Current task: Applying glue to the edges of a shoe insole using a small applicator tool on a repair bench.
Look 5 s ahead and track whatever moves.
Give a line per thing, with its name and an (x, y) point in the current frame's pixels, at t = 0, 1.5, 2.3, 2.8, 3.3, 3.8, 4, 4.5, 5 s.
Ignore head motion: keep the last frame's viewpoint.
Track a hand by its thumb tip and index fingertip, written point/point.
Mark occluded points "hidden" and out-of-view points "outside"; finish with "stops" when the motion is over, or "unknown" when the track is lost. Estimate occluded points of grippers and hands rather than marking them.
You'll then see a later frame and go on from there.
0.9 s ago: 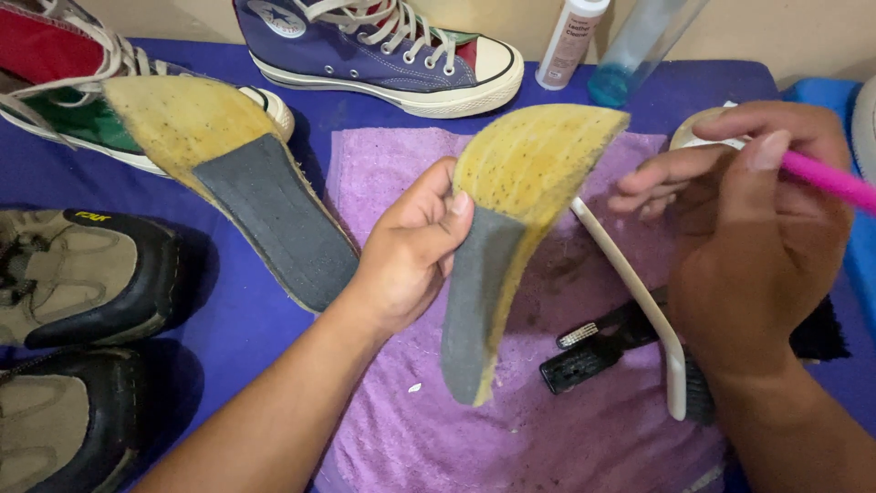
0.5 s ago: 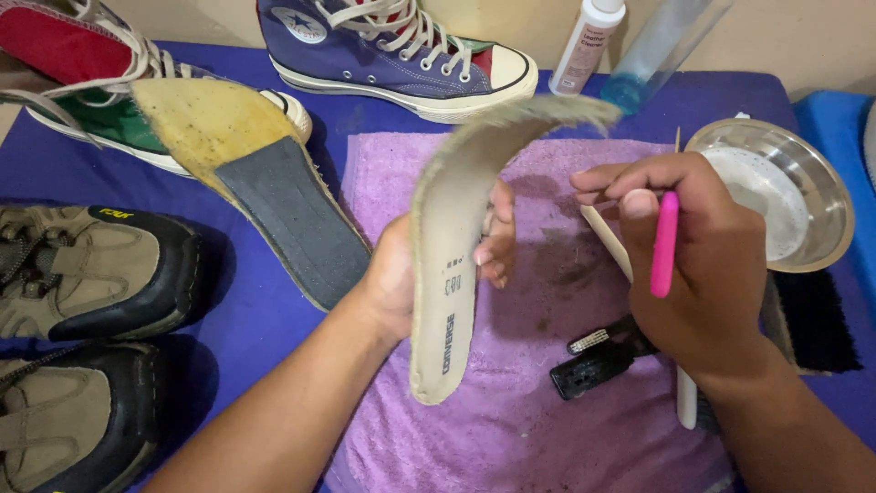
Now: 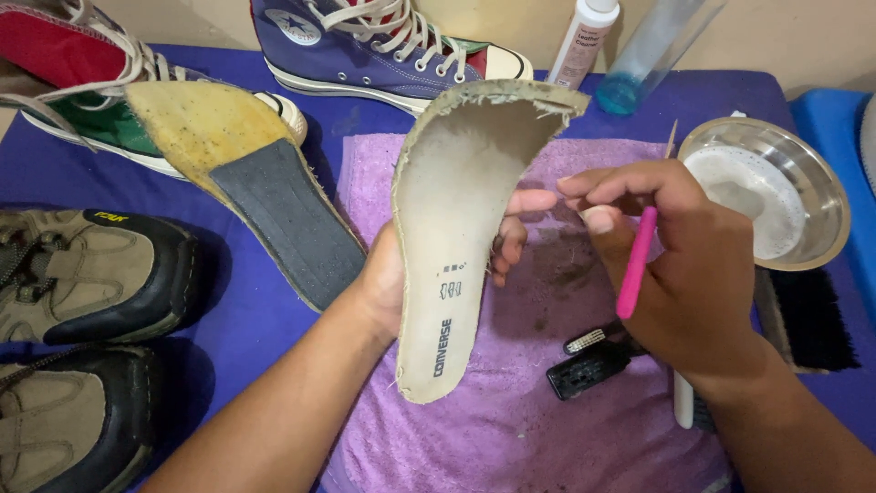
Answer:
Converse insole with yellow and gray underside: (452, 226) (528, 264) (533, 274) stops
pink-handled needle applicator tool: (643, 240) (682, 226) (650, 230) (656, 221) stops
left hand: (474, 202)/(550, 202) (495, 200)/(500, 217) (502, 211)/(518, 216) (505, 212)/(523, 210) (506, 211)/(526, 208) (504, 210)/(525, 215) stops
right hand: (589, 205)/(595, 196) (608, 200)/(592, 204) (572, 216)/(571, 211) (577, 210)/(576, 204) (578, 210)/(577, 209) (578, 214)/(583, 210) (579, 214)/(584, 207) (579, 213)/(584, 207) (576, 213)/(577, 209)

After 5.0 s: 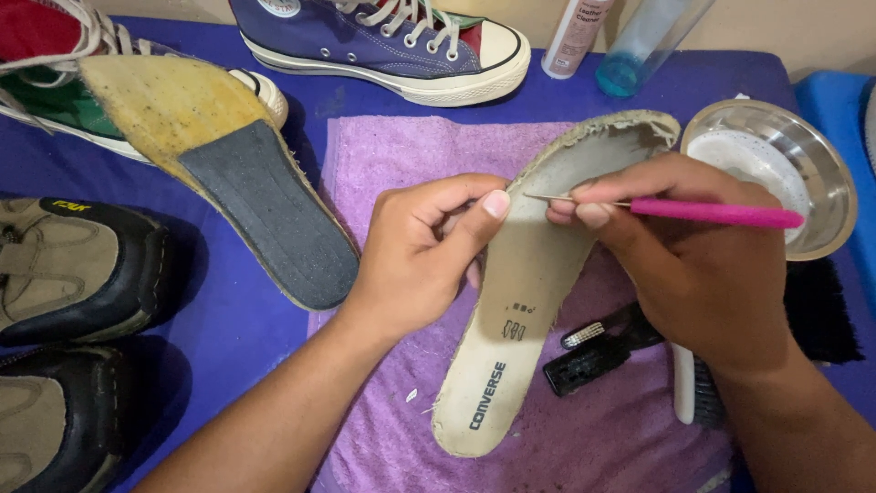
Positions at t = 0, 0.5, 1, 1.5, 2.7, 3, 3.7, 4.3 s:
Converse insole with yellow and gray underside: (534, 266) (534, 264) (522, 257) (516, 260) (519, 265) (537, 253) (514, 247) (525, 252)
pink-handled needle applicator tool: (665, 208) (694, 201) (710, 184) (667, 195) (673, 196) (702, 186) (760, 155) (701, 160)
left hand: (503, 199)/(525, 204) (500, 195)/(520, 209) (474, 173)/(494, 200) (457, 161)/(442, 226) (446, 168)/(471, 184) (537, 232)/(507, 190) (496, 255)/(559, 203) (520, 265)/(531, 157)
right hand: (578, 202)/(580, 197) (609, 185)/(610, 183) (656, 148)/(648, 139) (610, 178)/(614, 153) (613, 177)/(613, 153) (638, 163)/(635, 144) (693, 133)/(710, 95) (605, 189)/(650, 96)

